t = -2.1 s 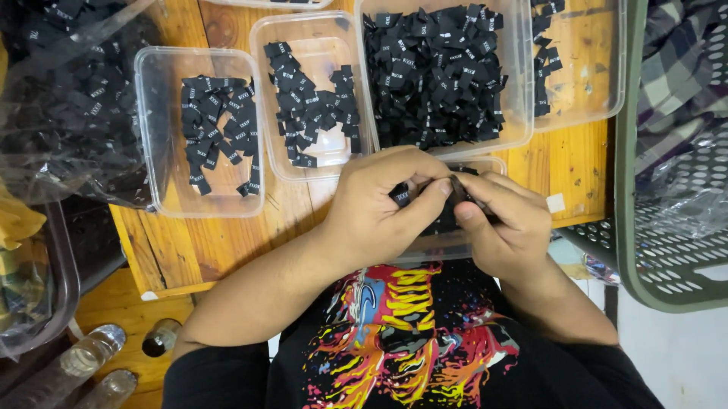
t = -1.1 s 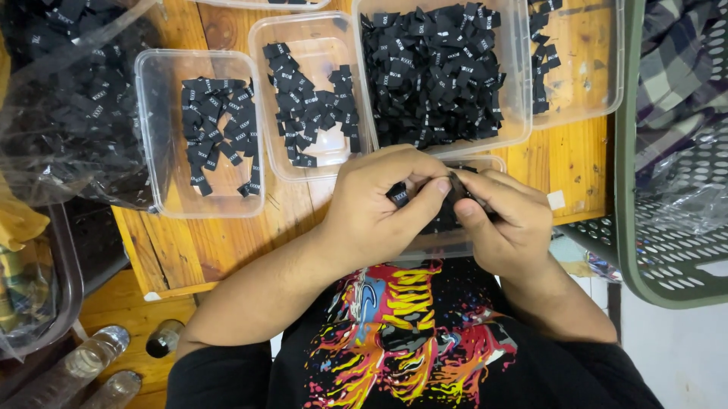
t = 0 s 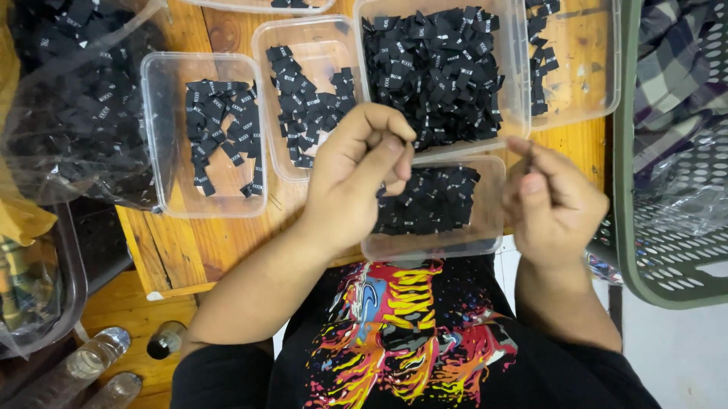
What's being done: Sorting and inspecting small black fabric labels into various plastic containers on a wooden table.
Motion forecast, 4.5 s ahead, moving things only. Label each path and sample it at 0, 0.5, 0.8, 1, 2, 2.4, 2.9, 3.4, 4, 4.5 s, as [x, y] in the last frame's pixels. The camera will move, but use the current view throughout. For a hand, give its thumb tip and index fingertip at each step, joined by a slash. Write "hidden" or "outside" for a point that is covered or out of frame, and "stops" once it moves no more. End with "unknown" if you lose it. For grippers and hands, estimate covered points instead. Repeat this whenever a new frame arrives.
black metal thread snips: [529, 166] [534, 174] [518, 164] [502, 163] stops
handful of black fabric labels: [374, 143] [313, 140] [313, 145] [311, 143] [315, 123] [310, 124] [318, 127] [354, 160] [344, 139] [347, 155]
small black fabric label: hidden hidden hidden hidden hidden hidden hidden [391, 101] [382, 125] [367, 117]
left hand: [397, 140]/[410, 139] [307, 100]/[314, 131] [291, 73]/[311, 136] [289, 76]/[315, 132] [277, 64]/[315, 97] [291, 67]/[314, 101] [307, 84]/[323, 108] [379, 117]/[385, 116] [392, 133]/[375, 130] [374, 135]/[354, 132]
right hand: [526, 180]/[510, 147] [518, 178]/[541, 164] [503, 167]/[520, 149] [539, 147]/[538, 147] [404, 102]/[382, 88] [468, 36]/[452, 25] [442, 60]/[444, 58] [404, 108]/[405, 110] [419, 82]/[399, 91] [424, 58]/[402, 52]

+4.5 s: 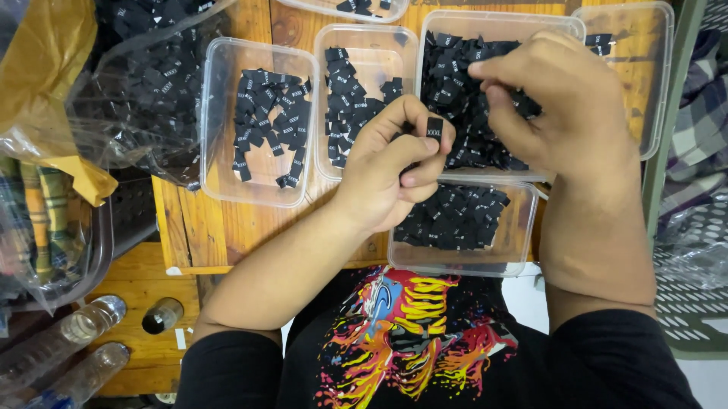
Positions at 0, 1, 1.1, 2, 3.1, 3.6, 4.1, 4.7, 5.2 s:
small black fabric label: [435, 128] [436, 143] [429, 137] hidden hidden hidden hidden hidden hidden
left hand: [437, 146]/[419, 141] [434, 160]/[440, 122] [423, 156]/[439, 126] [422, 141]/[424, 138] [420, 135]/[424, 137] [413, 116]/[419, 133] stops
right hand: [495, 81]/[474, 72] [509, 59]/[490, 45] [508, 59]/[492, 43] [479, 98]/[456, 71] [501, 76]/[490, 65] [487, 73]/[479, 55] [483, 110]/[471, 118] [472, 99]/[464, 72] [476, 83]/[479, 86]

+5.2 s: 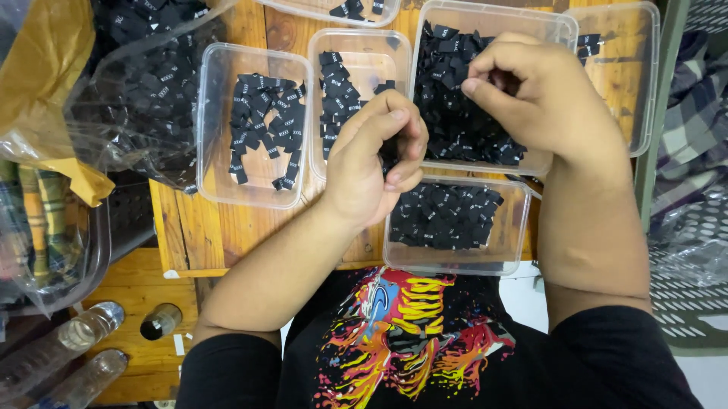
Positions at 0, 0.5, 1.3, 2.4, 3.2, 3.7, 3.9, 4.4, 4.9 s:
handful of black fabric labels: [390, 152] [392, 155] [398, 152] [372, 154] [366, 150] [365, 154] [371, 150] [382, 141] [365, 144]
left hand: [405, 115]/[411, 135] [415, 123]/[410, 143] [439, 140]/[434, 133] [389, 139]/[383, 134] [381, 131]/[380, 126] [380, 133]/[379, 128] [388, 129]/[387, 121] [444, 143]/[431, 128] [381, 146]/[368, 132]
right hand: [467, 83]/[470, 85] [470, 78]/[478, 89] [451, 127]/[462, 135] [461, 131]/[435, 132] [428, 128]/[433, 103] [448, 112]/[447, 111] [449, 100]/[463, 101] [446, 132]/[455, 142] [453, 116]/[458, 101]

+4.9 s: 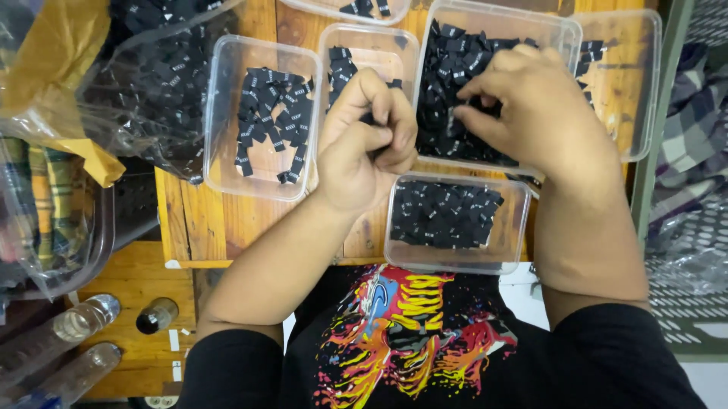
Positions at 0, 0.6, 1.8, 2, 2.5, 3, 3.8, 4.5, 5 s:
handful of black fabric labels: [373, 134] [379, 130] [397, 134] [400, 135] [397, 137] [398, 141] [398, 149] [403, 146] hidden
small black fabric label: hidden hidden [464, 99] [456, 113] [458, 125] [471, 137] [464, 120] [459, 127] [427, 118]
left hand: [389, 137]/[377, 122] [395, 130]/[397, 128] [449, 132]/[454, 116] [451, 127]/[447, 118] [450, 134]/[449, 126] [445, 143]/[464, 148] [441, 137]/[444, 128] [455, 138]/[448, 140] [421, 125]/[421, 131]
right hand: [458, 114]/[463, 100] [446, 122]/[455, 113] [465, 104]/[468, 109] [468, 122]/[458, 126] [466, 106]/[461, 116] [474, 139]/[480, 126] [472, 122]/[489, 100] [466, 125]/[479, 108] [551, 128]/[558, 117]

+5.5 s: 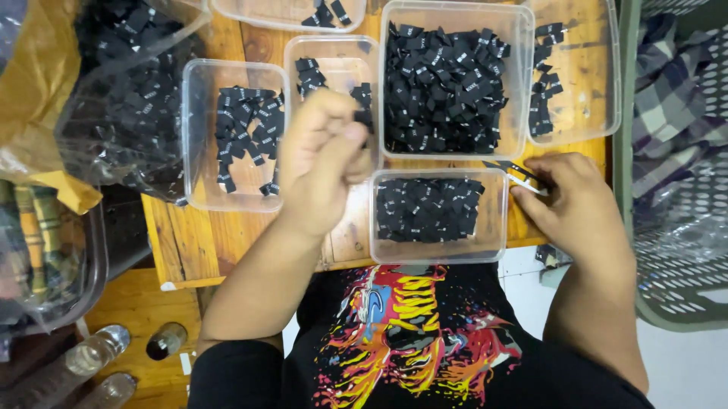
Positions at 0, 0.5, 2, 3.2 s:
black metal thread snips: [522, 177] [516, 171] [461, 93] [444, 137]
small black fabric label: [363, 119] [187, 163] [415, 96] [406, 126]
left hand: [356, 128]/[359, 138] [200, 144]/[198, 158] [400, 109]/[405, 92] [401, 134]/[401, 125]
right hand: [519, 192]/[529, 166] [523, 187]/[525, 161] [469, 112]/[442, 84] [448, 147]/[432, 138]

